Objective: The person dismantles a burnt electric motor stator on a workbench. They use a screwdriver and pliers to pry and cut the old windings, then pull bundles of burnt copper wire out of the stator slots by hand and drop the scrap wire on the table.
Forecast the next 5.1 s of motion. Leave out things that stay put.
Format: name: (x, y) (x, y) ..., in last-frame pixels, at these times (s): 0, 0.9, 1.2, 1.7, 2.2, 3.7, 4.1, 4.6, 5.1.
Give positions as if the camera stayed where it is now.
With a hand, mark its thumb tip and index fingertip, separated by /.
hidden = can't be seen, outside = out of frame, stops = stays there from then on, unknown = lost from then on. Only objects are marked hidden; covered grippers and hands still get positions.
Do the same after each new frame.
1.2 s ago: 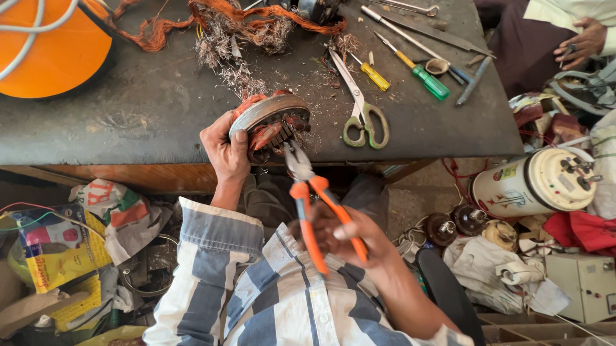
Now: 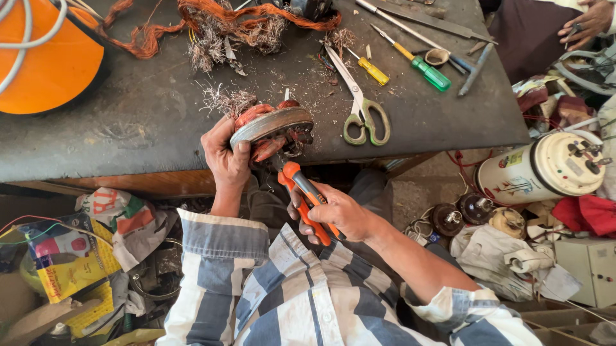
round motor stator with burnt copper windings: (272, 133) (283, 131) (278, 122) (268, 118) (268, 122) (268, 126) (274, 124) (272, 119) (265, 120)
orange-handled pliers: (293, 177) (294, 171) (296, 172) (288, 176) (293, 178) (308, 186) (306, 218) (317, 191) (318, 186)
left hand: (245, 139)/(252, 115) (319, 116)/(313, 94) (321, 101)/(311, 76) (303, 86)/(293, 60) (297, 95)/(288, 66) (292, 97)/(278, 73) (303, 96)/(286, 70) (307, 92)/(288, 70) (294, 108)/(296, 77)
right hand: (310, 219)/(295, 204) (312, 216)/(301, 202) (312, 215)/(302, 175) (306, 218)/(280, 193) (334, 209)/(287, 191) (339, 229)/(319, 220) (351, 259)/(301, 240) (368, 233)/(313, 210) (365, 229)/(313, 207)

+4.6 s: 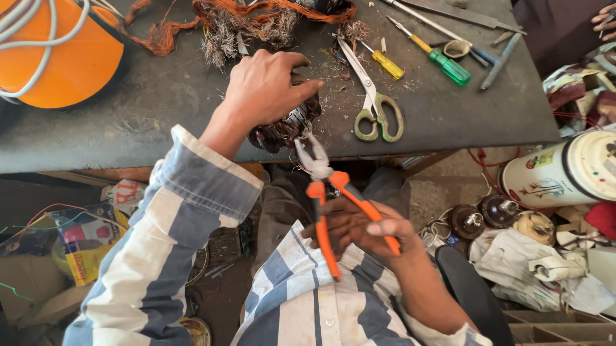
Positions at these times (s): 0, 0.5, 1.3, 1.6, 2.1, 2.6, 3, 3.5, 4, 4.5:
orange-handled pliers: (327, 186) (328, 182) (311, 192) (302, 177) (292, 164) (289, 184) (293, 183) (297, 181) (298, 188) (338, 211)
left hand: (319, 86)/(301, 64) (305, 103)/(308, 71) (312, 121)/(315, 84) (314, 120)/(317, 82) (314, 119)/(317, 81) (310, 104)/(310, 64) (300, 93)/(297, 61) (305, 99)/(300, 66) (301, 91)/(291, 62) (311, 86)/(296, 58)
right hand: (378, 230)/(323, 206) (374, 226)/(323, 203) (366, 223)/(307, 216) (349, 209)/(296, 199) (325, 197)/(292, 183) (297, 223)/(289, 208) (305, 222)/(290, 197) (328, 218)/(304, 204) (307, 220)/(295, 196) (368, 253)/(344, 236)

